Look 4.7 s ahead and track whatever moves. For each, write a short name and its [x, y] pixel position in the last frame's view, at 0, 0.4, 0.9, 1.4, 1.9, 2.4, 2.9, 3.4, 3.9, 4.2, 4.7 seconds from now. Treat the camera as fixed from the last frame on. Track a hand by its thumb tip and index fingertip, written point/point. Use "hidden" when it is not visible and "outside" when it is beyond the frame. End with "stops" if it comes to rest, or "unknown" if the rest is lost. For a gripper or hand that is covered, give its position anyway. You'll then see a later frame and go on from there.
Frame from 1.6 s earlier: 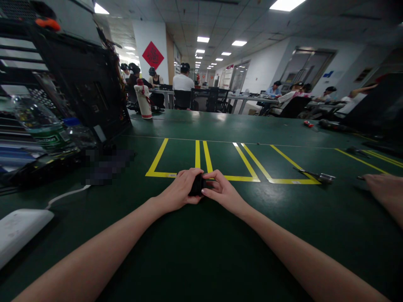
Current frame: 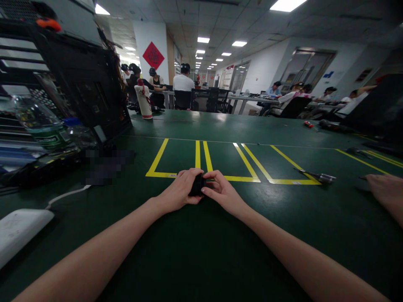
black cylindrical housing: [194, 185] [194, 185] [194, 185] [194, 185] [194, 185] [194, 185] [194, 185] [194, 185] [194, 185] [193, 185] [190, 178]
left hand: [201, 197]/[206, 174] [200, 196]/[206, 174] [200, 197]/[207, 173] [200, 197]/[206, 174] [200, 196]/[206, 174] [200, 196]/[206, 174] [200, 196]/[206, 174] [199, 196]/[206, 174] [199, 196]/[206, 174] [200, 196]/[205, 173] [198, 186]/[196, 169]

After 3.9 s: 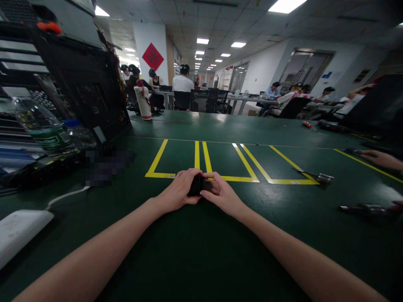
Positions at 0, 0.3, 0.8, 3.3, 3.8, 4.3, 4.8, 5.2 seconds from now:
black cylindrical housing: [193, 185] [193, 185] [190, 178] [121, 232] [195, 186] [190, 185] stops
black round cap: [201, 185] [203, 185] [205, 188] [212, 189] [202, 186] [196, 185] stops
left hand: [198, 197]/[205, 174] [199, 196]/[204, 174] [197, 187]/[195, 169] [127, 236]/[130, 216] [202, 195]/[201, 175] [197, 198]/[199, 172] [196, 199]/[201, 173] [198, 200]/[203, 174]
right hand: [204, 194]/[201, 177] [206, 194]/[203, 180] [204, 194]/[204, 178] [210, 191]/[206, 186] [202, 187]/[202, 182] [197, 189]/[196, 178] [200, 184]/[198, 181] [199, 185]/[197, 181]

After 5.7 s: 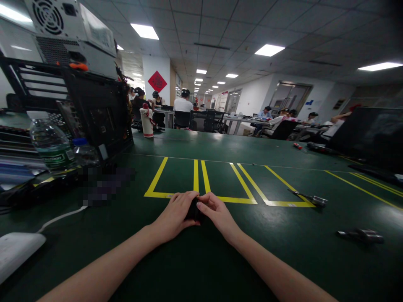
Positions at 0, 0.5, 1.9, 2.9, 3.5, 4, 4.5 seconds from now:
right hand: [200, 204]/[199, 204] [199, 212]/[199, 203] [199, 208]/[198, 202] [200, 209]/[199, 202] [200, 211]/[199, 203] [199, 214]/[199, 203] [199, 216]/[199, 203]

